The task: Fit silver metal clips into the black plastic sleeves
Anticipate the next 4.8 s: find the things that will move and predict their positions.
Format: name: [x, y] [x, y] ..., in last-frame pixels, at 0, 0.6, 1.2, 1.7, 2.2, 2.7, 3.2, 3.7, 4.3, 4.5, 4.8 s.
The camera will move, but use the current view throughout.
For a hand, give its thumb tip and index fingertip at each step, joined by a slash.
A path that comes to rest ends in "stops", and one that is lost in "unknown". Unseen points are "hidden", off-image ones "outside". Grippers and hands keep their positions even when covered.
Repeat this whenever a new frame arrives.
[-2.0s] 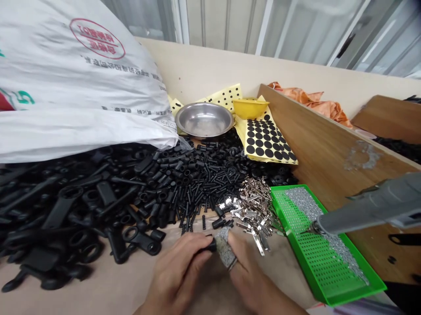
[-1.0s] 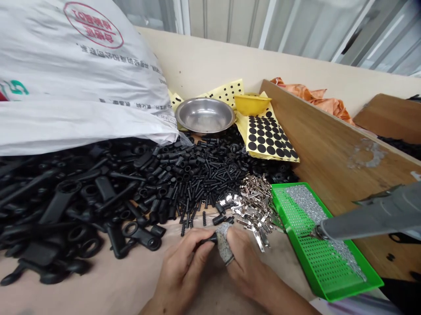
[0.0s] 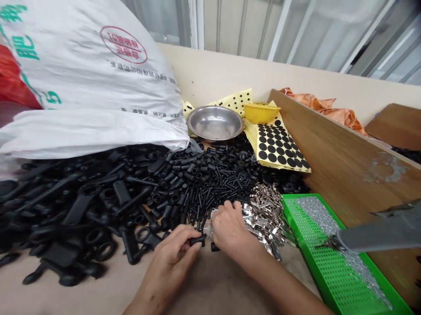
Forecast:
black plastic sleeve: hidden hidden hidden hidden [199, 221] [215, 238] [217, 240] [222, 229] hidden hidden hidden
left hand: [199, 243]/[203, 239] [222, 228]/[226, 225] [173, 223]/[184, 224] [180, 225]/[190, 222] [195, 223]/[199, 223] [216, 238]/[218, 243] [217, 244]/[221, 243] [220, 232]/[224, 231] [225, 227]/[229, 223] [223, 220]/[227, 218] [219, 217]/[224, 216]
right hand: [218, 228]/[214, 230] [236, 223]/[234, 227] [244, 227]/[245, 232] [244, 225]/[244, 231] [233, 234]/[233, 238] [236, 248]/[227, 246] [226, 248]/[222, 243] [244, 230]/[235, 234] [247, 216]/[244, 217] stops

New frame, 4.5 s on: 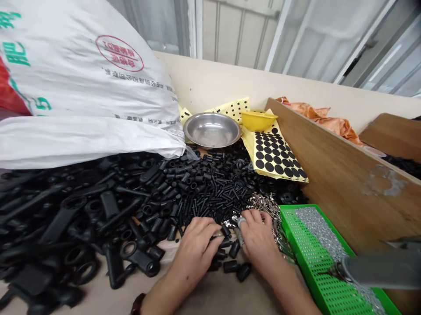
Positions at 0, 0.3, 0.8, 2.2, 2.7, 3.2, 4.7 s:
black plastic sleeve: hidden hidden hidden hidden hidden [169, 242] [208, 251]
left hand: [218, 235]/[222, 233] [214, 232]/[219, 230] [222, 221]/[228, 222] [193, 254]/[193, 259] [153, 252]/[166, 247] [172, 247]/[177, 231] unknown
right hand: [244, 229]/[240, 230] [245, 228]/[240, 232] [246, 233]/[239, 228] [234, 250]/[225, 258] [229, 250]/[222, 259] [231, 259]/[223, 261] [224, 270]/[214, 259]

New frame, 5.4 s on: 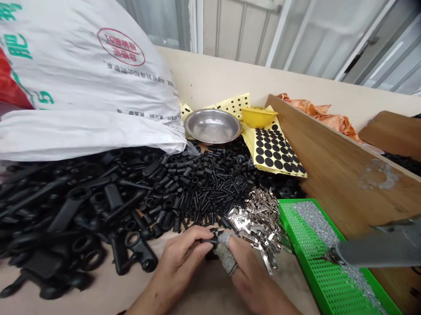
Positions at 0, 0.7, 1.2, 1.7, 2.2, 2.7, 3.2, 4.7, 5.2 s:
black plastic sleeve: hidden hidden hidden [212, 247] [212, 248] [211, 249] [212, 252] [212, 256] [212, 258]
left hand: [206, 243]/[213, 241] [210, 243]/[217, 238] [208, 245]/[216, 239] [211, 245]/[212, 244] [210, 247]/[212, 244] [209, 249]/[210, 247] [210, 249]/[213, 247] [206, 261]/[213, 259] [205, 264]/[215, 259]
right hand: [226, 248]/[215, 253] [228, 257]/[214, 248] [226, 252]/[213, 251] [226, 254]/[217, 259] [228, 257]/[224, 267] [227, 257]/[221, 268] [234, 266]/[224, 270] [224, 267]/[219, 269] [230, 262]/[222, 267]

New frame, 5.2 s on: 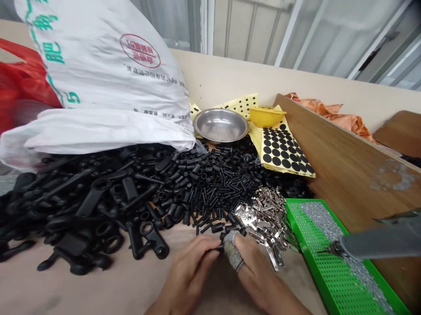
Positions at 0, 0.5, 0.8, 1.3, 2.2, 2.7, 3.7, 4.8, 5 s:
left hand: [214, 253]/[224, 249] [214, 254]/[221, 250] [202, 246]/[205, 243] [196, 249]/[204, 244] [184, 226]/[192, 225] [184, 220]/[191, 211] [213, 230]/[220, 230] [213, 242]/[221, 234] [213, 240]/[220, 233]
right hand: [236, 254]/[229, 258] [240, 260]/[228, 260] [239, 234]/[229, 234] [205, 231]/[203, 234] [232, 231]/[215, 222] [232, 225]/[218, 221] [235, 238]/[224, 243] [226, 238]/[225, 254] [228, 244]/[224, 255]

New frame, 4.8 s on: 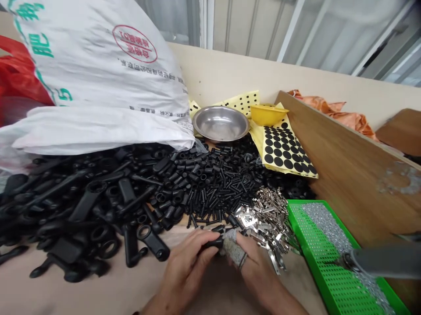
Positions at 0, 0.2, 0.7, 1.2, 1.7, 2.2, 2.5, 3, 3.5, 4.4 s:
black plastic sleeve: [216, 243] [217, 242] [219, 247] [221, 252] hidden hidden hidden hidden hidden hidden
black plastic sleeve: hidden hidden hidden hidden [224, 259] [225, 264] [227, 266] [227, 268] [221, 242] hidden
left hand: [213, 248]/[221, 240] [213, 246]/[221, 239] [217, 251]/[226, 245] [221, 253]/[224, 251] [223, 252]/[225, 257] [223, 269]/[230, 263] [222, 270]/[230, 266] [221, 274]/[232, 268] [219, 244]/[224, 240] [212, 213]/[213, 215]
right hand: [227, 244]/[226, 260] [229, 249]/[225, 262] [237, 254]/[231, 263] [236, 277]/[225, 269] [244, 279]/[231, 272] [245, 282]/[230, 270] [244, 289]/[228, 274] [250, 291]/[235, 286] [246, 252]/[238, 255] [227, 223]/[220, 227]

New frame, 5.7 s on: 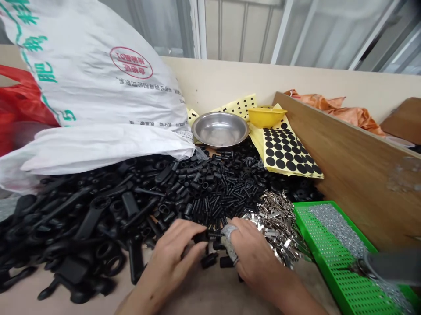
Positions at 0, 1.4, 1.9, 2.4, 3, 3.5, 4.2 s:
black plastic sleeve: [200, 237] [230, 266] [230, 264] [229, 262] [230, 262] hidden hidden
left hand: [201, 241]/[206, 234] [232, 270]/[241, 264] [226, 266]/[237, 257] [224, 269]/[233, 258] [229, 266]/[234, 257] [233, 245]/[240, 243] [255, 222]/[254, 230]
right hand: [243, 250]/[229, 253] [254, 284]/[238, 274] [255, 278]/[239, 281] [252, 278]/[238, 278] [258, 289]/[242, 282] [277, 267]/[267, 266] [280, 240]/[271, 237]

